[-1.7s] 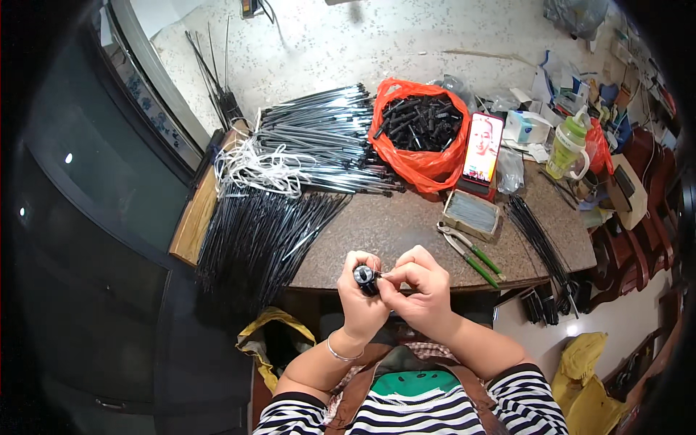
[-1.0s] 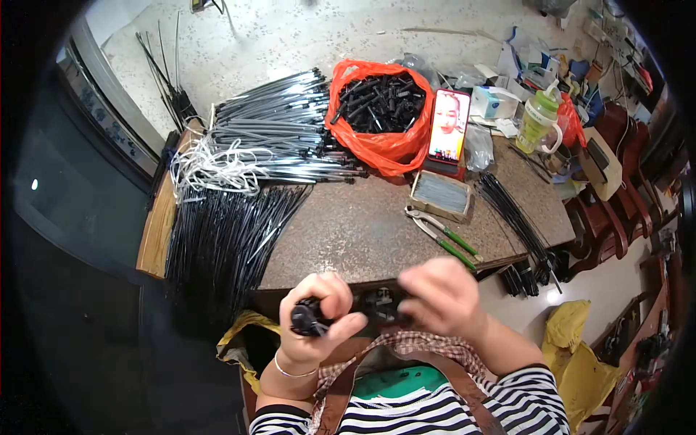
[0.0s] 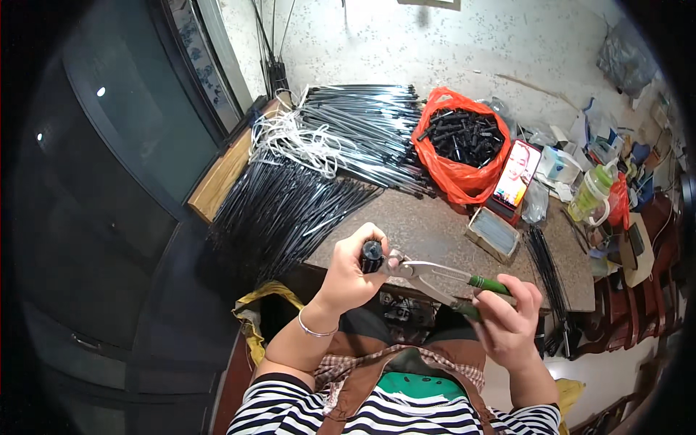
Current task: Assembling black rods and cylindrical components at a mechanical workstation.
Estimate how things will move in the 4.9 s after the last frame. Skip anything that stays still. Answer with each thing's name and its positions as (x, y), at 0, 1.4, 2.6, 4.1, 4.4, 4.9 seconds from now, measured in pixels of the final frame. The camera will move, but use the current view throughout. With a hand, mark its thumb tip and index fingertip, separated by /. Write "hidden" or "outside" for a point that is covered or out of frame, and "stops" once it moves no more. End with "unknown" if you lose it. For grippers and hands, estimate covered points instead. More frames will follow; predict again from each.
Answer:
umbrella frame (metal shaft with black ribs): (372, 259) (373, 261) (395, 260) (486, 215) (472, 199) (482, 196)
green-handled pliers: (446, 285) (443, 283) (435, 291) hidden (478, 257) (478, 257)
left hand: (402, 273)/(391, 267) (415, 303)/(409, 258) (440, 274)/(412, 234) (491, 236)/(491, 215) (477, 193)/(476, 179) (481, 204)/(479, 183)
right hand: (482, 335)/(487, 322) (469, 311)/(473, 284) (438, 329)/(441, 317) (482, 252)/(479, 232) (520, 216)/(529, 201) (501, 207)/(501, 201)

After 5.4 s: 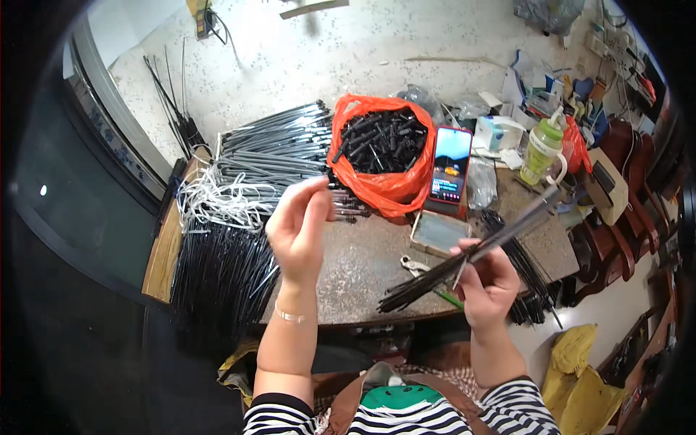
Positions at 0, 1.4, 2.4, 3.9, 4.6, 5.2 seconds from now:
umbrella frame (metal shaft with black ribs): (462, 259) (406, 308) (366, 284) (363, 301) (398, 318) (377, 336)
black plastic cylindrical runner: hidden (413, 243) (357, 227) (356, 284) (418, 309) (378, 331)
short thin metal wire: (460, 273) (382, 297) (418, 259) (385, 284) (381, 320) (377, 349)
left hand: (355, 210)/(351, 196) (450, 155)/(397, 189) (382, 263)/(351, 216) (369, 315)/(312, 261) (322, 390)/(301, 380) (368, 346)/(365, 340)
right hand: (459, 279)/(465, 257) (410, 327)/(414, 304) (437, 271)/(440, 255) (384, 312)/(382, 295) (417, 331)/(421, 308) (390, 360)/(395, 346)

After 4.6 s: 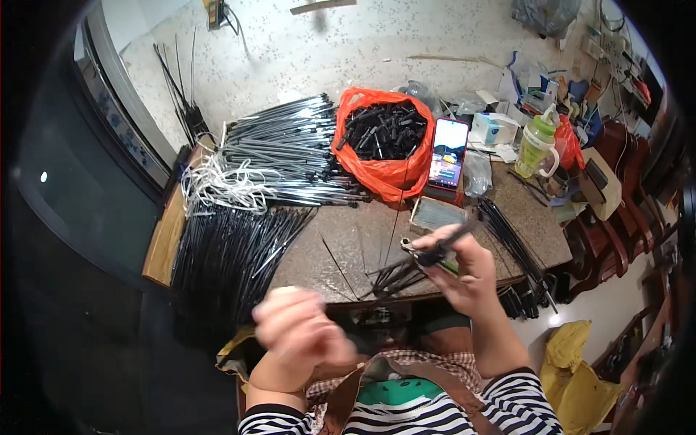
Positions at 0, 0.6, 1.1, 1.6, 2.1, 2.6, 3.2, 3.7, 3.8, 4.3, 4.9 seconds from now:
umbrella frame (metal shaft with black ribs): (415, 264) (398, 277) (384, 281) (374, 264) (372, 269) (373, 277) (354, 286) (356, 302) (359, 304) (286, 283) (296, 301)
green-handled pliers: (433, 259) (433, 259) (433, 259) (433, 259) (433, 259) (433, 259) (433, 259) (433, 259) (433, 259) (433, 259) (400, 315)
black plastic cylindrical runner: (433, 254) (399, 272) (386, 275) (372, 255) (370, 261) (371, 269) (353, 283) (355, 298) (357, 300) (282, 282) (294, 296)
short thin metal wire: (401, 262) (398, 291) (389, 292) (399, 269) (389, 266) (385, 271) (374, 279) (377, 290) hidden hidden hidden
left hand: (349, 326)/(329, 314) (387, 292)/(386, 281) (378, 296)/(381, 276) (377, 283)/(369, 251) (385, 291)/(370, 257) (379, 299)/(376, 264) (368, 314)/(383, 288) (404, 315)/(405, 280) (399, 304)/(397, 272) (329, 285)/(330, 259) (357, 352)/(320, 247)
right hand: (433, 278)/(436, 252) (410, 302)/(418, 281) (401, 296)/(410, 286) (394, 292)/(397, 275) (397, 288)/(404, 275) (392, 289)/(396, 280) (378, 308)/(381, 298) (391, 310)/(401, 294) (392, 314)/(395, 304) (449, 315)/(456, 279) (438, 359)/(447, 347)

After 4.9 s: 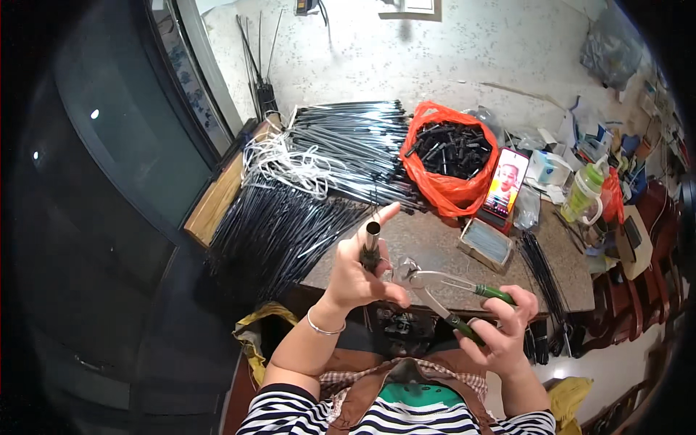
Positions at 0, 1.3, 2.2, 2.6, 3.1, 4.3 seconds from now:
umbrella frame (metal shaft with black ribs): (370, 261) (365, 273) (377, 280) (372, 283) (363, 278) (589, 241)
green-handled pliers: (451, 297) (428, 305) (417, 321) (420, 311) (460, 263) (475, 276)
black plastic cylindrical runner: (370, 256) (366, 268) (379, 271) (371, 277) (353, 262) hidden
left hand: (416, 316)/(399, 220) (411, 326)/(412, 272) (424, 304)/(422, 274) (418, 305)/(415, 273) (404, 297)/(419, 243) (401, 294)/(396, 278)
right hand: (473, 346)/(485, 333) (457, 346)/(459, 328) (424, 368)/(412, 353) (427, 340)/(426, 327) (472, 304)/(475, 300) (591, 273)/(604, 246)

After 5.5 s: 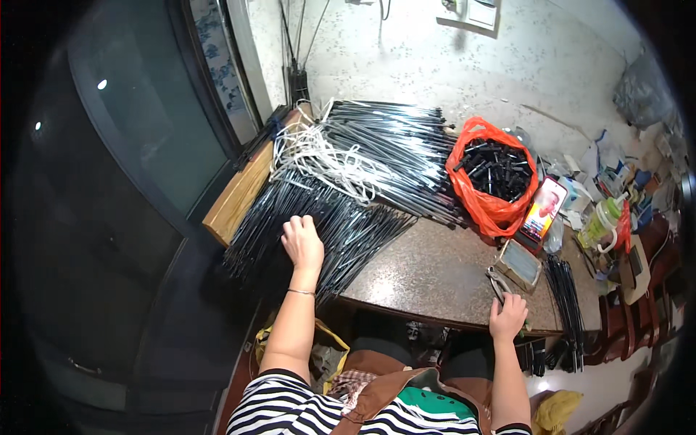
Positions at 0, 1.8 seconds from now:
green-handled pliers: (503, 294) (596, 290)
left hand: (318, 239)/(314, 235) (540, 318)/(540, 306)
right hand: (502, 313)/(511, 306) (571, 318)/(578, 302)

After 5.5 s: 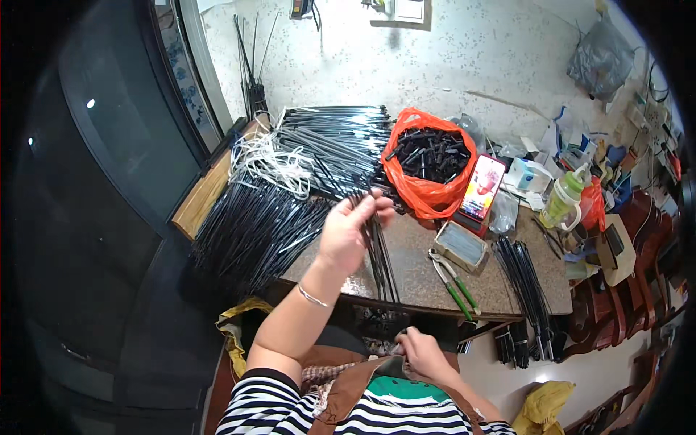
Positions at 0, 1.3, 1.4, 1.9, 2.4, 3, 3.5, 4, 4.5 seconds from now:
bundle of thin black ribs: (375, 241) (403, 268) (413, 255) (408, 251) (402, 253) (390, 255) (399, 254) (404, 252) (400, 256)
left hand: (374, 209)/(384, 205) (425, 326)/(434, 322) (420, 315)/(424, 311) (411, 265)/(417, 257) (414, 264)/(424, 259) (408, 264)/(415, 258) (417, 267)/(421, 263) (416, 269)/(420, 266) (414, 271)/(419, 267)
right hand: (411, 348)/(413, 352) (419, 251)/(413, 241) (415, 232)/(409, 242) (424, 227)/(427, 218) (441, 263)/(441, 263) (415, 267)/(429, 248) (409, 243)/(412, 231) (412, 257)/(406, 244) (405, 251)/(400, 232)

